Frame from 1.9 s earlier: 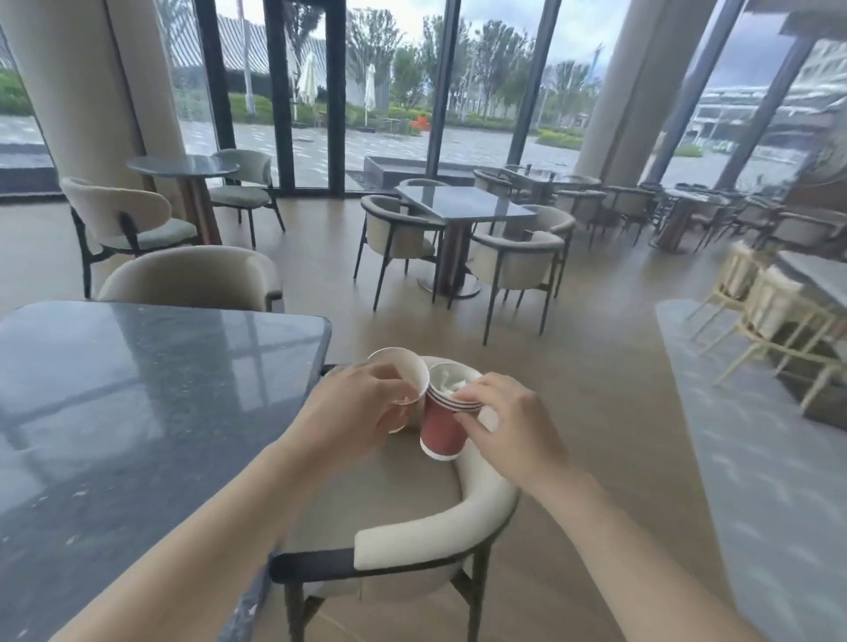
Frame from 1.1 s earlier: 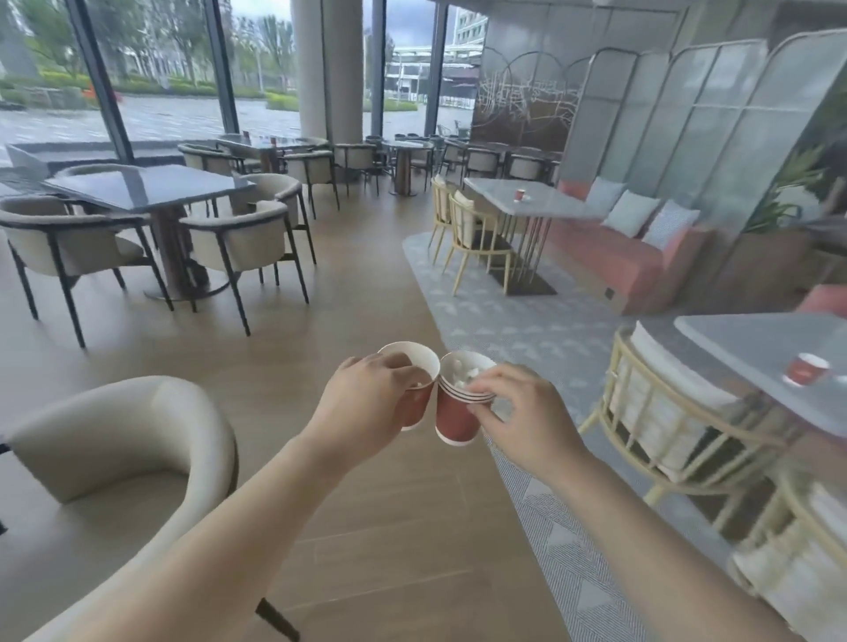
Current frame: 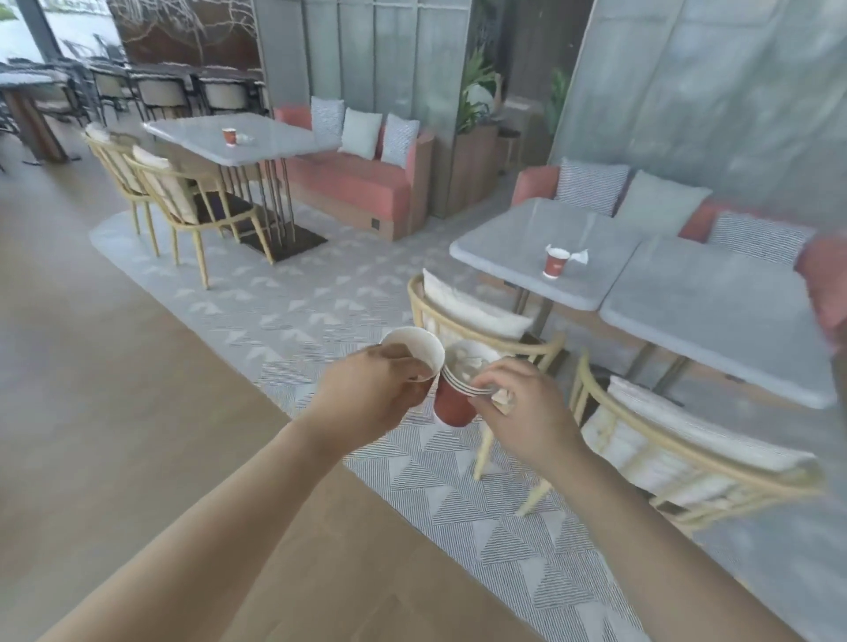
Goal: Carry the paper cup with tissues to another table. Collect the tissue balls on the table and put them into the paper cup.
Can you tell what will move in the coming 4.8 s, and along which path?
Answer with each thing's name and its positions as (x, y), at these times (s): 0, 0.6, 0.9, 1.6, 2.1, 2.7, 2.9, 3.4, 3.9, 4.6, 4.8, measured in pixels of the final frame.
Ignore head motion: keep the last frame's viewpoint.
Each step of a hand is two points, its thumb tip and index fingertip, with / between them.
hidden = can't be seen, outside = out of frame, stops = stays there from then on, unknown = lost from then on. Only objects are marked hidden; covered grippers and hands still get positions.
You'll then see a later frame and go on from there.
red paper cup with tissues: (414, 360) (578, 315) (567, 295) (553, 233) (570, 225) (565, 250) stops
stack of red paper cups with tissues: (464, 383) (603, 348) (591, 325) (569, 266) (590, 259) (586, 268) stops
crumpled white tissue: (580, 257) (580, 257) (580, 257) (580, 257) (580, 257) (580, 257) (580, 257) (580, 257) (579, 262) (584, 233) (566, 242)
left hand: (425, 376)/(435, 367) (588, 321)/(586, 325) (567, 298)/(573, 296) (552, 230)/(553, 233) (567, 226)/(570, 225) (562, 247)/(565, 250) (563, 249)/(566, 250) (564, 234)/(564, 236) (550, 253)/(551, 255) (564, 238)/(568, 225) (560, 239)/(566, 227)
right hand: (472, 400)/(468, 388) (617, 344)/(617, 333) (602, 322)/(603, 312) (572, 255)/(573, 248) (592, 250)/(594, 244) (588, 261)/(588, 257) (586, 258)/(585, 254) (587, 238)/(586, 236) (582, 261)/(577, 259) (577, 234)/(575, 229) (572, 241)/(565, 235)

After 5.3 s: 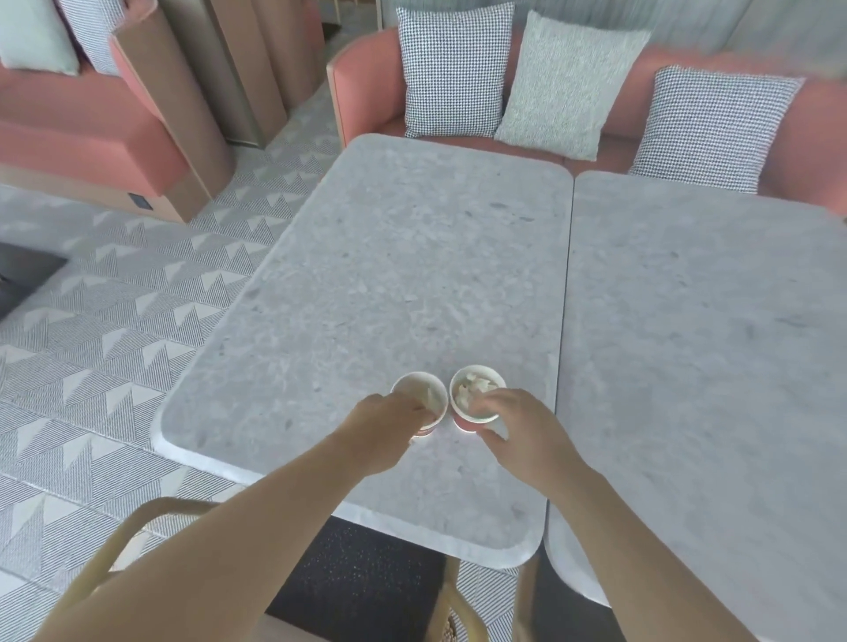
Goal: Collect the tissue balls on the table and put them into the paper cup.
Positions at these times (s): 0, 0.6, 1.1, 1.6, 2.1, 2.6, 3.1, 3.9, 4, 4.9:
red paper cup with tissues: (421, 401) (367, 408) outside hidden hidden hidden outside outside outside outside
stack of red paper cups with tissues: (475, 397) (418, 404) (79, 572) hidden hidden outside outside outside outside outside
left hand: (403, 429)/(431, 413) (360, 429)/(370, 406) outside unknown
right hand: (480, 427)/(470, 408) (425, 421)/(417, 413) outside unknown

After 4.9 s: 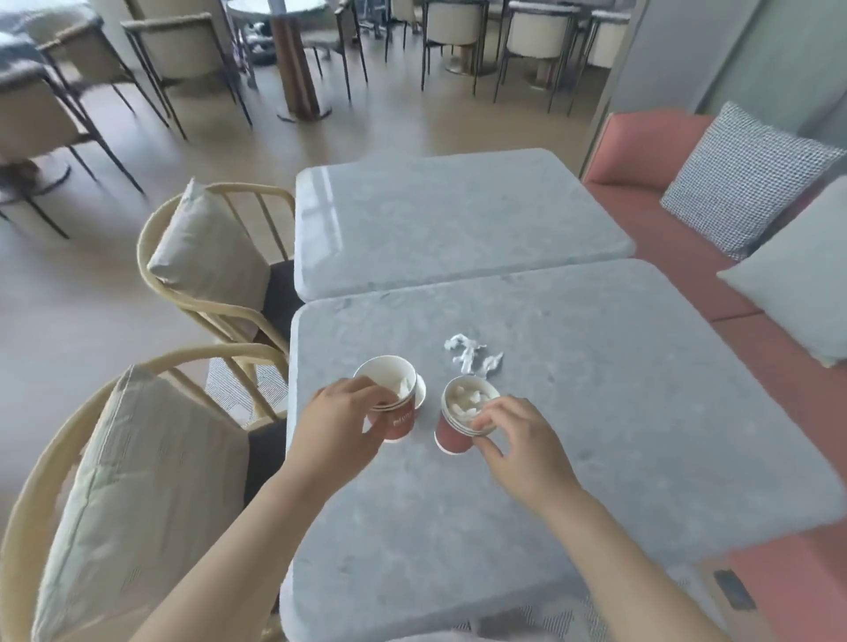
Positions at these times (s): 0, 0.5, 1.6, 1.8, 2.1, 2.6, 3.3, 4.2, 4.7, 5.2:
red paper cup with tissues: (389, 393) (413, 382) (399, 389) (399, 389) (399, 389) (413, 394) (432, 400) (430, 388) (427, 393) (424, 387)
stack of red paper cups with tissues: (464, 413) (480, 387) (463, 414) (463, 414) (463, 414) (463, 414) (463, 414) (463, 414) (463, 414) (460, 406)
bunch of crumpled tissue balls: (471, 355) (471, 355) (471, 355) (463, 359) (469, 367) (468, 355) (477, 375) (426, 370) (430, 384) (438, 392)
left hand: (382, 420)/(394, 405) (413, 395)/(421, 388) (452, 377)/(438, 377) (450, 378)/(436, 377) (449, 380)/(436, 375) (452, 357)/(433, 354) (426, 363)/(425, 382) (415, 377)/(419, 367) (420, 406)/(421, 380) (425, 415)/(429, 381)
right hand: (478, 439)/(474, 430) (499, 399)/(494, 396) (481, 369)/(462, 345) (479, 376)/(455, 353) (489, 386)/(476, 387) (471, 354)/(456, 332) (484, 375)/(473, 368) (431, 381)/(415, 364) (447, 379)/(427, 367) (467, 382)/(452, 369)

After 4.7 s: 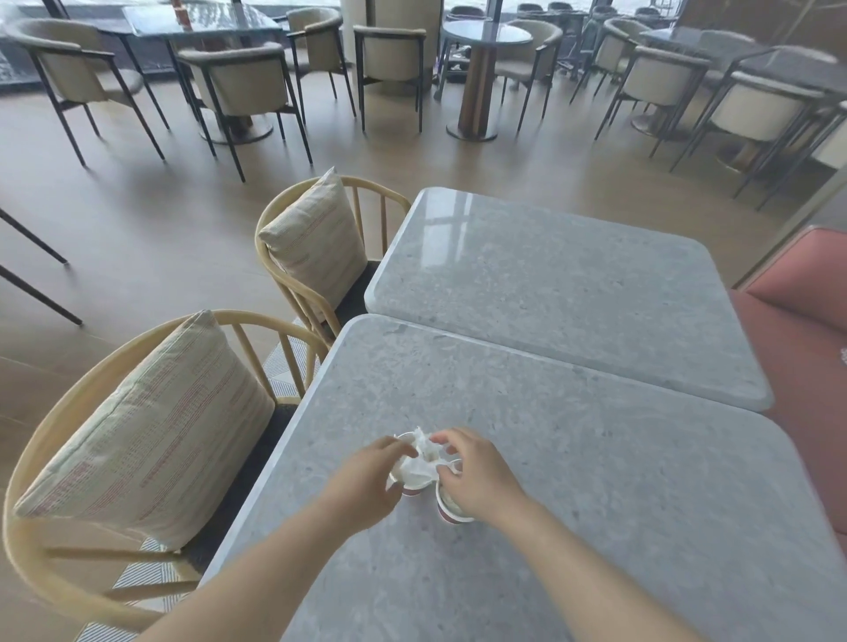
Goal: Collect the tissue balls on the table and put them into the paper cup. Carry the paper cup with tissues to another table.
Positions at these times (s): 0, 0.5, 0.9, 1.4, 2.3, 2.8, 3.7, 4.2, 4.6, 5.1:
red paper cup with tissues: (412, 470) (415, 459) (423, 459) (418, 458) (423, 459) (399, 442) outside hidden outside outside
stack of red paper cups with tissues: (453, 504) (457, 492) (458, 493) (458, 491) (464, 465) (443, 438) outside outside outside outside
bunch of crumpled tissue balls: (423, 459) (431, 471) (429, 479) (425, 462) hidden hidden hidden hidden hidden hidden
left hand: (400, 479)/(416, 450) (404, 489)/(428, 454) (425, 479)/(428, 463) (430, 485)/(436, 466) (415, 456)/(427, 447) (381, 445)/(384, 438) outside unknown
right hand: (441, 465)/(428, 440) (463, 477)/(455, 454) (463, 492)/(463, 480) (462, 498)/(459, 487) (484, 469)/(479, 458) (460, 465)/(453, 457) outside unknown

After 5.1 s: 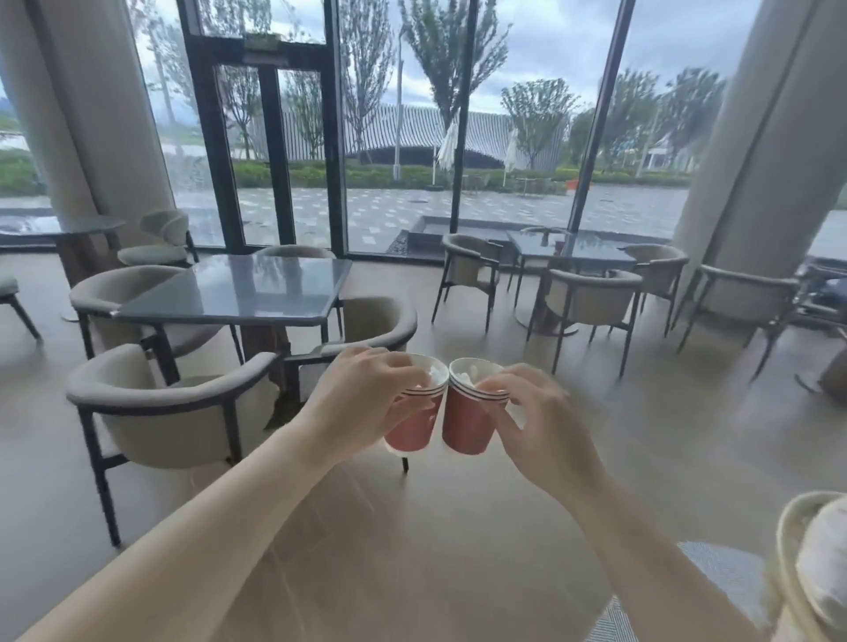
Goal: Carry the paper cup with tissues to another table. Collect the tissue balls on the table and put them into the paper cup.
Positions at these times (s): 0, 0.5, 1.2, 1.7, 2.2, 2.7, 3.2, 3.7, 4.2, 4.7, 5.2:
red paper cup with tissues: (416, 404) (432, 302) (471, 253) (494, 247) (503, 229) (527, 227) (530, 225) (531, 226) (541, 228) (539, 233) (538, 237)
stack of red paper cups with tissues: (472, 405) (469, 311) (494, 266) (512, 261) (517, 237) (538, 235) (540, 231) (540, 235) (548, 238) stops
left hand: (431, 405)/(429, 390) (442, 296)/(440, 291) (471, 251)/(471, 251) (495, 246)/(494, 246) (501, 230)/(502, 228) (525, 228)/(526, 226) (528, 227)/(529, 225) (532, 227)/(532, 226) (541, 229)/(541, 229) (539, 233)/(538, 234) (537, 239)/(539, 238)
right hand: (488, 400)/(479, 387) (474, 302)/(470, 294) (496, 260)/(493, 252) (514, 253)/(513, 248) (518, 233)/(517, 229) (539, 230)/(539, 227) (541, 228)/(540, 226) (540, 231)/(540, 229) (549, 233)/(549, 232) stops

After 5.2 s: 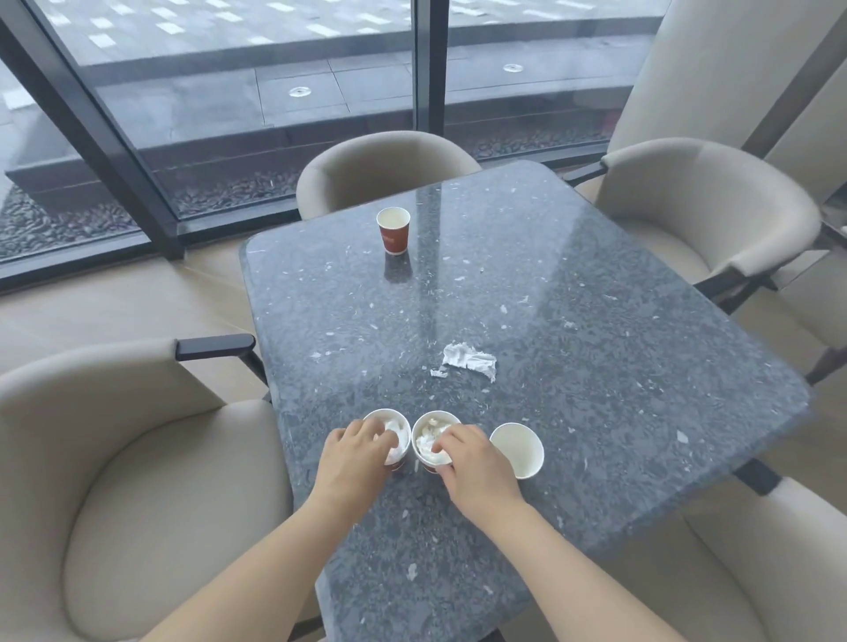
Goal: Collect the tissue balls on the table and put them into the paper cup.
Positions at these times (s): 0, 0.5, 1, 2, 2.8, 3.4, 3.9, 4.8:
stack of red paper cups with tissues: (434, 439) (442, 443) (442, 443) (442, 443) (442, 443) (442, 443) (445, 442) (477, 429)
empty red paper cup: (393, 230) (393, 230) (393, 230) (406, 242) (441, 350) (516, 440) (509, 451) hidden
empty red paper cup: (517, 451) (517, 451) (517, 451) (517, 451) (517, 451) (517, 451) (500, 476) hidden
left hand: (389, 461)/(394, 437) (371, 378)/(366, 365) (354, 324)/(350, 315) (383, 297)/(377, 277) (394, 410)/(398, 389) (462, 451)/(464, 414) (440, 462)/(467, 411) (476, 459)/(490, 383)
right hand: (439, 458)/(433, 446) (401, 387)/(402, 371) (389, 312)/(393, 306) (406, 248)/(411, 249) (441, 368)/(440, 366) (519, 464)/(515, 459) (518, 476)/(515, 470) (511, 438)/(508, 412)

